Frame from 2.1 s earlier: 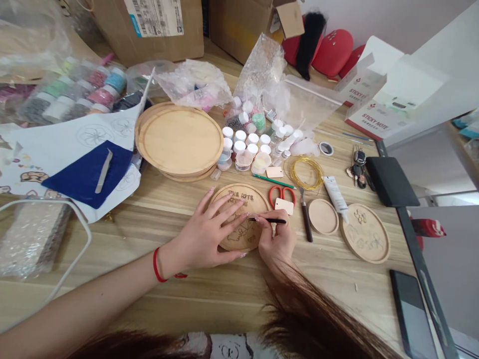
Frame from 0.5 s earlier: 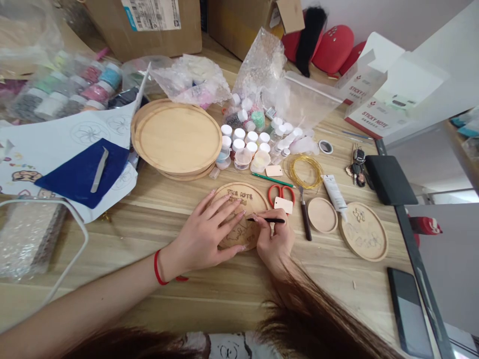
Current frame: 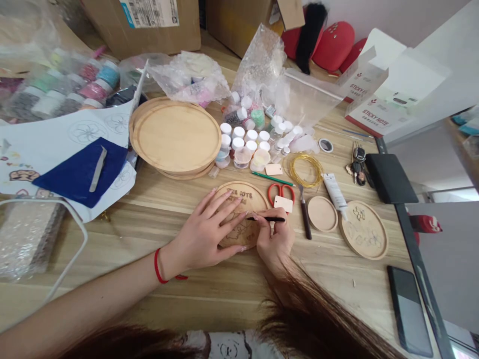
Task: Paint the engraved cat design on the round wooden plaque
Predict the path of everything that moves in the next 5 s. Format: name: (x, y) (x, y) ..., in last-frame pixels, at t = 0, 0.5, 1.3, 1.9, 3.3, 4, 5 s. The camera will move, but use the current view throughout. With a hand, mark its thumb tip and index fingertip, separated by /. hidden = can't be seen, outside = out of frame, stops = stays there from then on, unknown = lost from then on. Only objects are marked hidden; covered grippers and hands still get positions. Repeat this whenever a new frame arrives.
black tweezers: (266, 218) (265, 220) (263, 220) (268, 217) (265, 218) (267, 219) (290, 212)
left hand: (241, 247)/(251, 215) (244, 248)/(251, 216) (244, 248)/(250, 218) (243, 247)/(250, 212) (245, 259)/(252, 211) (245, 260)/(252, 214) (245, 252)/(251, 212)
right hand: (261, 217)/(258, 219) (261, 218)/(257, 220) (257, 217)/(253, 222) (262, 215)/(259, 217) (261, 216)/(258, 220) (263, 217)/(261, 219) (286, 209)/(286, 211)

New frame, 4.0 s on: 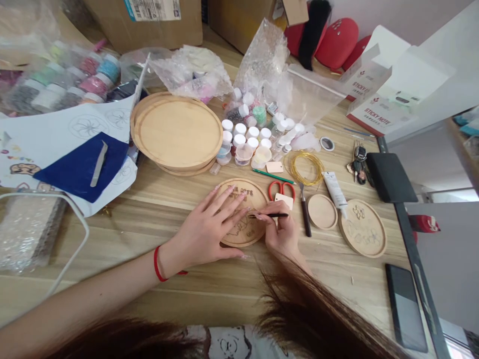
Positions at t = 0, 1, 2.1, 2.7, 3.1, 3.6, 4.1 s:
black tweezers: (268, 215) (291, 209) (302, 197) (301, 203) (269, 220) (266, 219) (288, 214)
small rectangular wooden tag: (284, 201) (284, 201) (284, 201) (284, 204) (251, 217) stops
left hand: (245, 256)/(253, 210) (245, 248)/(252, 208) (236, 237)/(248, 216) (227, 224)/(239, 207) (228, 230)/(242, 210) (246, 250)/(259, 217) (248, 257)/(257, 219)
right hand: (263, 214)/(261, 216) (287, 206)/(286, 209) (294, 193)/(286, 196) (288, 208)/(295, 198) (259, 224)/(254, 211) (264, 229)/(247, 215) (280, 213)/(274, 197)

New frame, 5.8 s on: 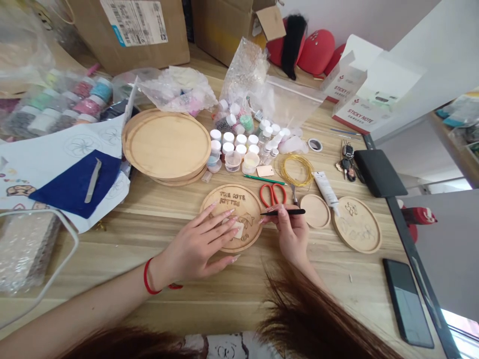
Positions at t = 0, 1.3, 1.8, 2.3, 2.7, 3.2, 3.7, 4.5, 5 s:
black tweezers: (283, 212) (263, 217) stops
right hand: (283, 210)/(276, 211) (258, 217)/(254, 219) stops

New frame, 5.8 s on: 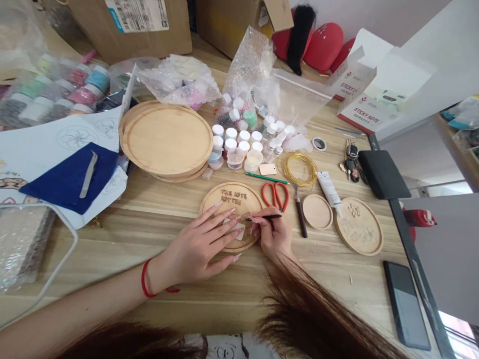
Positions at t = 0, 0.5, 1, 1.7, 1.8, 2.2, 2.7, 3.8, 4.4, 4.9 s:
black tweezers: (263, 217) (262, 219) (262, 219) (262, 219) (262, 219) (263, 219) (274, 214) (277, 211) (281, 210) (284, 216)
small rectangular wooden tag: (236, 231) (236, 232) (236, 232) (236, 232) (236, 232) (237, 232) (239, 226) (241, 226) (239, 237) (234, 246)
left hand: (233, 257)/(246, 232) (233, 256)/(247, 231) (233, 257)/(248, 231) (233, 257)/(246, 232) (233, 257)/(246, 232) (233, 256)/(246, 232) (235, 255)/(248, 226) (236, 256)/(249, 227) (235, 262)/(249, 239) (235, 254)/(230, 231)
right hand: (258, 216)/(253, 221) (257, 217)/(252, 221) (257, 217)/(252, 221) (257, 217)/(252, 221) (257, 217)/(252, 220) (257, 217)/(253, 220) (269, 212)/(264, 214) (271, 206)/(270, 210) (277, 207)/(274, 208) (280, 212)/(275, 211)

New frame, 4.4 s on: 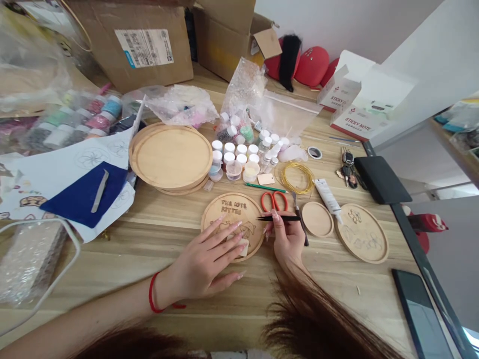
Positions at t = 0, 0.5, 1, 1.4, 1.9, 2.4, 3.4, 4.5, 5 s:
black tweezers: (279, 218) (281, 222) (279, 223) (280, 224) (288, 220) (280, 222) (297, 292) stops
small rectangular wooden tag: (239, 246) (234, 255) (235, 255) (219, 230) (195, 222) (191, 230) (172, 274) stops
left hand: (237, 272)/(250, 248) (237, 264)/(231, 241) (235, 259)/(228, 239) (213, 226)/(208, 218) (193, 200)/(196, 198) (199, 205)/(203, 205) (324, 259)/(359, 195) (310, 195)/(339, 139) (92, 10)/(223, 76)
right hand: (276, 215)/(273, 216) (279, 220)/(274, 220) (276, 219)/(270, 219) (275, 220)/(269, 221) (288, 217)/(283, 211) (273, 215)/(268, 207) (394, 177)/(274, 139) (352, 122)/(271, 105) (434, 120)/(289, 89)

